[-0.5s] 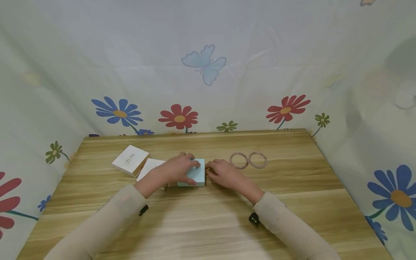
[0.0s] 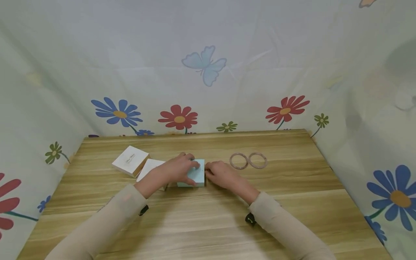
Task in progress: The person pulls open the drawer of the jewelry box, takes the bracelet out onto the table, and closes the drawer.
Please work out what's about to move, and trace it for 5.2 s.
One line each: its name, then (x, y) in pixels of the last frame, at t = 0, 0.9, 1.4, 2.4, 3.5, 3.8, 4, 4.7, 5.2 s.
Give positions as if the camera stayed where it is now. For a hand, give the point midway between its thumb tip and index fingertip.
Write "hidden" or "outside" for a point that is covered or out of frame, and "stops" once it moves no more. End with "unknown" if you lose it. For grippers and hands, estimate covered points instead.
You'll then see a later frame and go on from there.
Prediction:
right hand: (201, 170) (202, 171) (202, 171) (214, 171) (222, 171) (223, 171) (223, 170) (210, 166) (202, 171)

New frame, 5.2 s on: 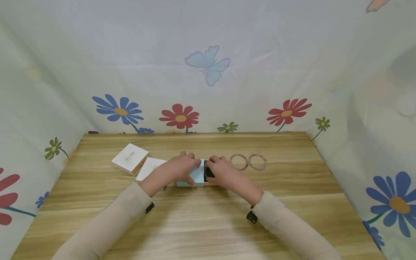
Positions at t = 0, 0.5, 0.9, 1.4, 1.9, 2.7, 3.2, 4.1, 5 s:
pale purple bracelet: (213, 171) (212, 171) hidden hidden hidden (213, 171) (215, 170) (226, 166) (236, 164)
right hand: (202, 171) (201, 171) (201, 172) (201, 173) (202, 173) (202, 173) (204, 171) (215, 166) (224, 165)

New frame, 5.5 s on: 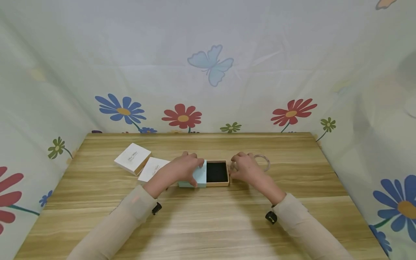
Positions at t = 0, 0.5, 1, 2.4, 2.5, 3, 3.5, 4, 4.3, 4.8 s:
pale purple bracelet: (238, 167) (240, 168) (244, 169) (255, 177) (255, 177) (259, 176) (258, 176) (254, 176) (251, 174) (250, 173)
right hand: (227, 166) (229, 169) (234, 169) (243, 176) (243, 175) (248, 174) (247, 176) (242, 173) (240, 171) (238, 170)

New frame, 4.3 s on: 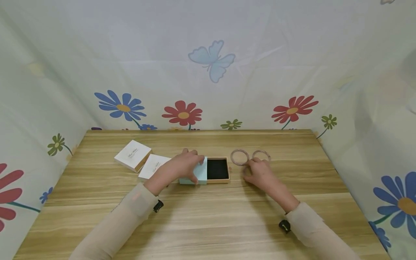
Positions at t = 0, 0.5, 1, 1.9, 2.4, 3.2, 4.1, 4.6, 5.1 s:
right hand: (241, 169) (239, 167) (238, 167) (235, 166) (228, 167) (224, 167) (224, 167) (224, 167) (216, 168)

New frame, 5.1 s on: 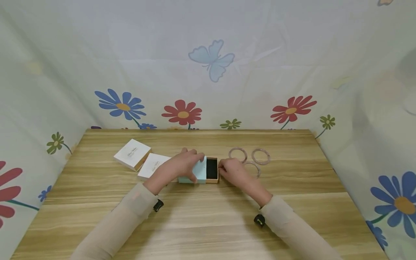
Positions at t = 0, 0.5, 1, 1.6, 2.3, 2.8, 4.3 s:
light blue jewelry box: (193, 170) (193, 169) (193, 169) (193, 169) (193, 170) (193, 169) (190, 147)
left hand: (197, 171) (196, 171) (196, 171) (196, 171) (196, 171) (196, 171) (193, 150)
right hand: (216, 167) (209, 167) (205, 168) (202, 170) (204, 169) (213, 169) (219, 171)

